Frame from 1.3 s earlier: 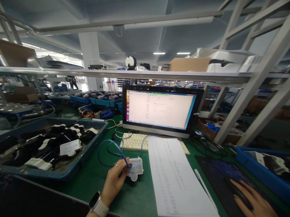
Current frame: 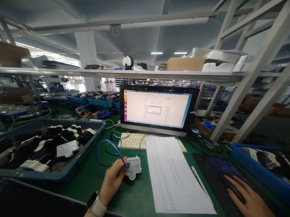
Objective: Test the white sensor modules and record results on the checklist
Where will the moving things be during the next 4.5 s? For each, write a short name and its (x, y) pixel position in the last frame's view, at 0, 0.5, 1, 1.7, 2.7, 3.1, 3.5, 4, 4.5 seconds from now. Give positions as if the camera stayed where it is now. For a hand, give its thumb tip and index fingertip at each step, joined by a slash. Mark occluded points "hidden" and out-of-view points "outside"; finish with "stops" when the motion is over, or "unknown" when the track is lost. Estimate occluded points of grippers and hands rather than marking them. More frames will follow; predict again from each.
blue cable with probe: (126, 164) (126, 164) (125, 164) (125, 164) (126, 158) (126, 157) (127, 157) (126, 164) (126, 164)
left hand: (125, 167)/(129, 163) (125, 168)/(129, 163) (125, 168)/(129, 163) (125, 168)/(129, 163) (126, 163)/(126, 158) (127, 162)/(126, 156) (127, 162)/(126, 156) (125, 168)/(128, 162) (125, 168)/(128, 162)

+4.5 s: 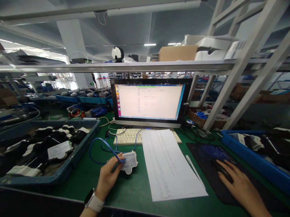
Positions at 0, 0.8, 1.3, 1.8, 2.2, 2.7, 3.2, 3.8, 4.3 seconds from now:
blue cable with probe: (121, 160) (121, 161) (121, 160) (121, 160) (122, 160) (122, 161) (122, 160) (104, 167) (110, 163)
left hand: (121, 164)/(123, 158) (121, 164)/(124, 159) (121, 164)/(123, 159) (121, 164)/(123, 159) (122, 164)/(124, 159) (121, 163)/(124, 158) (121, 163)/(124, 158) (103, 171)/(99, 161) (153, 216)/(160, 204)
right hand: (219, 171)/(217, 162) (219, 171)/(216, 162) (219, 170)/(216, 161) (219, 171)/(216, 161) (219, 171)/(216, 161) (219, 170)/(216, 161) (219, 170)/(216, 160) (197, 164)/(204, 170) (192, 165)/(200, 170)

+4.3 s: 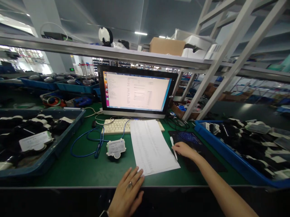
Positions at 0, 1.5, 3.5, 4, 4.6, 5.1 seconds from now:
white pen: (174, 148) (171, 154) hidden hidden (172, 160) (169, 147)
left hand: (138, 188)/(145, 178) (136, 182)/(144, 174) (139, 180)/(143, 173) stops
right hand: (171, 147)/(177, 150) (161, 153)/(166, 158) unknown

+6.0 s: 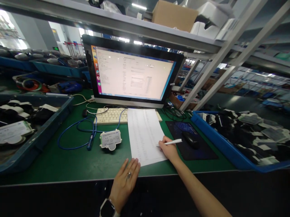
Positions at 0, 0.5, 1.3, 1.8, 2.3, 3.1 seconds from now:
white pen: (171, 143) (170, 143) (171, 143) (170, 142) (170, 142) (174, 138)
left hand: (132, 173)/(141, 164) (132, 173)/(141, 164) (132, 173)/(140, 165) (132, 173)/(141, 164) (132, 173)/(141, 164) (124, 155)/(124, 141)
right hand: (160, 143)/(165, 147) (160, 143)/(164, 147) (161, 143)/(165, 147) (161, 143)/(166, 146) (161, 142)/(166, 146) (172, 135)/(173, 132)

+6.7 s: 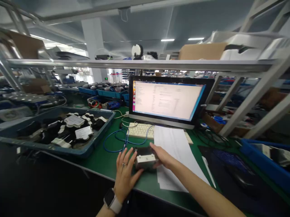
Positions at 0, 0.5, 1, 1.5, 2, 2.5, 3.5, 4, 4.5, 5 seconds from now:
white and black sensor module: (145, 159) (139, 153) stops
left hand: (138, 167)/(137, 153) (139, 161)/(134, 146) (140, 160)/(134, 147) (139, 161)/(133, 149) stops
right hand: (149, 143)/(147, 154) (145, 152)/(144, 143) (141, 151)/(142, 145) stops

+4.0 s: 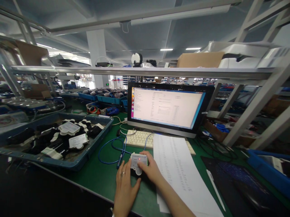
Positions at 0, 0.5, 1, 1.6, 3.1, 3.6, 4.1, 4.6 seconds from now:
blue cable with probe: (120, 161) (120, 161) (120, 161) (120, 161) (120, 161) (119, 157) (131, 152) (134, 153)
left hand: (135, 176)/(131, 161) (135, 176)/(131, 160) (135, 176)/(131, 160) (136, 179)/(131, 161) (124, 173)/(121, 160) (123, 157)/(120, 157) (130, 156)/(130, 151) (133, 158)/(134, 153)
right hand: (139, 163)/(140, 155) (139, 163)/(140, 155) (139, 163)/(140, 155) (139, 162)/(140, 155) (143, 159)/(140, 155) stops

